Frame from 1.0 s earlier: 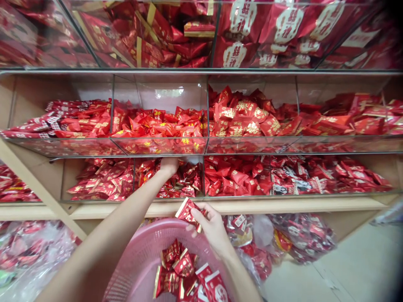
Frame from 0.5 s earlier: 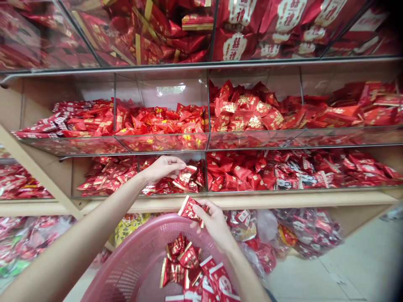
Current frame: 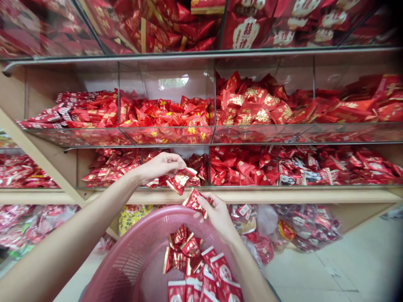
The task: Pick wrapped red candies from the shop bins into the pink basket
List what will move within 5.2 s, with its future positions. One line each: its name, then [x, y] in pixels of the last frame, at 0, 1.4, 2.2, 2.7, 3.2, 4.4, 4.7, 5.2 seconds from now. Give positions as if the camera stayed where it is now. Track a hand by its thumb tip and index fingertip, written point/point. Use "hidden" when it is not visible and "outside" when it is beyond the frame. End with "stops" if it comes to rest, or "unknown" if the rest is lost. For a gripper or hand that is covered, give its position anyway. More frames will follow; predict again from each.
pink plastic basket: [165, 262] [165, 262] [165, 262] [165, 262] [165, 262] [175, 259] [174, 260] [172, 261]
dark red gold-edged candy: [196, 202] [199, 199] [199, 200] [192, 213] [196, 192] hidden hidden hidden
dark red gold-edged candy: [181, 180] [183, 220] [185, 219] [180, 225] [188, 202] hidden hidden hidden
left hand: [187, 166]/[185, 171] [184, 212]/[186, 216] [186, 210]/[190, 213] [189, 200]/[194, 202] [160, 208]/[166, 209] [154, 232]/[155, 210] stops
right hand: [199, 197]/[197, 199] [203, 194]/[203, 197] [206, 193]/[203, 197] [187, 212]/[188, 207] [196, 193]/[196, 192] [187, 176]/[189, 172] [192, 175]/[195, 168] [190, 162]/[193, 158]

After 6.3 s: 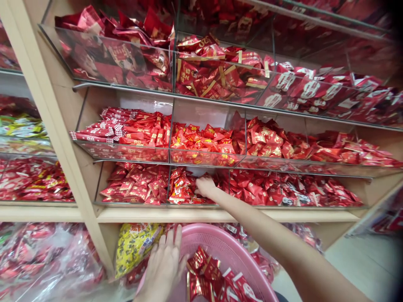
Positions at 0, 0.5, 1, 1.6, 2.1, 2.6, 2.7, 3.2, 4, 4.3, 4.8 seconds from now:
pink plastic basket: [208, 268] [205, 270] [205, 270] [205, 273] [206, 276] [207, 279] [208, 281] [207, 281] [204, 287] [203, 287] [206, 280]
orange-red candy with white label: hidden hidden hidden [206, 179] [194, 184] [205, 197] [206, 202] [207, 207] [233, 241] [220, 247] [182, 186]
right hand: [197, 192]/[198, 187] [202, 185]/[201, 184] [203, 184]/[202, 183] [211, 175]/[211, 180] [203, 181]/[206, 185] [223, 211]/[213, 204] [226, 217]/[215, 207] [228, 223]/[217, 214] [213, 225]/[215, 227] [209, 222]/[206, 228] [188, 197]/[184, 194]

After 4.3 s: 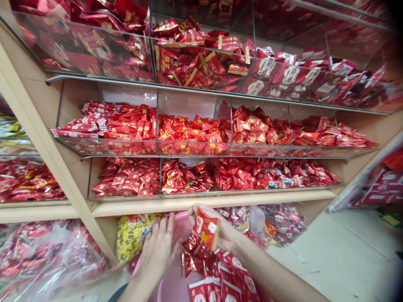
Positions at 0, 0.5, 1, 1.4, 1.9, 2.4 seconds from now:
pink plastic basket: [195, 263] [198, 258] [195, 261] [194, 266] [188, 283] outside
orange-red candy with white label: [207, 228] [172, 177] [169, 174] [169, 177] [168, 183] [168, 183]
left hand: [174, 236]/[172, 214] [174, 237]/[171, 214] [174, 238]/[171, 215] [172, 240]/[169, 216] [163, 240]/[159, 219] [125, 257]/[124, 236]
right hand: [197, 208]/[195, 213] [177, 187]/[173, 184] [168, 186]/[167, 186] [166, 191]/[164, 185] [198, 207]/[193, 194] [201, 252]/[197, 243]

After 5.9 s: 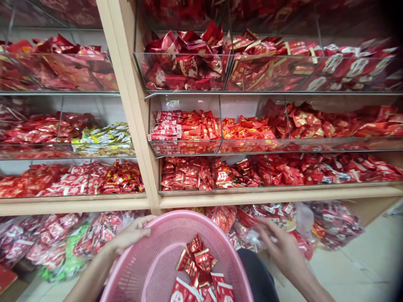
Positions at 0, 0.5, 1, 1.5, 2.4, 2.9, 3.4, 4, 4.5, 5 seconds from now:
pink plastic basket: [178, 264] [182, 253] [179, 248] [181, 256] [183, 269] [181, 271] [178, 271] [185, 271] [178, 275] [184, 273]
red candy with gold pattern: hidden hidden [181, 176] [179, 189] [160, 249] [150, 287] [162, 248] stops
left hand: [152, 237]/[166, 221] [159, 229]/[171, 219] [159, 229]/[171, 219] [165, 228]/[175, 217] [164, 229]/[174, 220] [162, 231]/[173, 220] [162, 230]/[173, 220] [167, 231]/[173, 223] [157, 229]/[163, 218] [172, 223]/[179, 217]
right hand: [257, 230]/[253, 222] [189, 184]/[188, 186] [193, 181]/[196, 186] [191, 204]/[197, 206] [166, 274]/[174, 262] [170, 288]/[163, 286] [179, 240]/[174, 239] [217, 230]/[214, 228] [242, 267]/[238, 242] unknown

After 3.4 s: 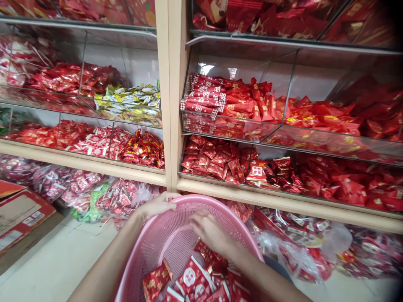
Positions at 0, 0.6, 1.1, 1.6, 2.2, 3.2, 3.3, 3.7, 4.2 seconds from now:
pink plastic basket: [189, 256] [196, 258] [189, 261] [196, 262] [190, 280] [193, 271] [191, 273] [190, 277] [193, 281]
handful of dark red and gold candies: [217, 264] [217, 264] [217, 264] [217, 264] outside outside outside [234, 299] outside
left hand: [177, 211]/[188, 203] [183, 214]/[189, 207] [173, 210]/[179, 199] [190, 208]/[196, 202] [187, 208]/[195, 200] stops
right hand: [193, 225]/[187, 222] [236, 226]/[231, 221] [261, 274]/[257, 244] unknown

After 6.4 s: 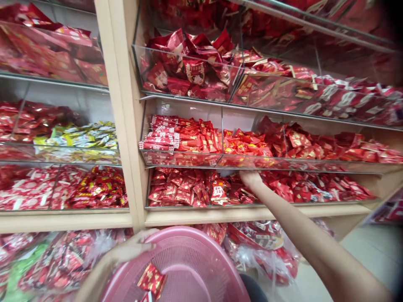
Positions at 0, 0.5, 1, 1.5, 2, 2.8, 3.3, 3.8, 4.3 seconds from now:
pink plastic basket: [178, 273] [174, 278] [176, 301] outside outside [188, 300] outside outside outside
small red and gold candy: hidden hidden hidden hidden hidden [208, 183] [196, 227] [167, 266] [160, 265]
left hand: [158, 247]/[166, 234] [155, 250]/[165, 234] [159, 249]/[168, 235] [157, 251]/[167, 237] [159, 248]/[168, 235] [171, 246]/[179, 234] [166, 248]/[176, 235] [161, 248]/[170, 237] [160, 250]/[169, 238]
right hand: [240, 171]/[238, 169] [240, 176]/[241, 175] [206, 198]/[209, 201] [216, 187]/[215, 191] [209, 190]/[208, 193] [208, 180]/[208, 182] [198, 225]/[196, 223] [169, 257]/[169, 257] [160, 276]/[165, 261]

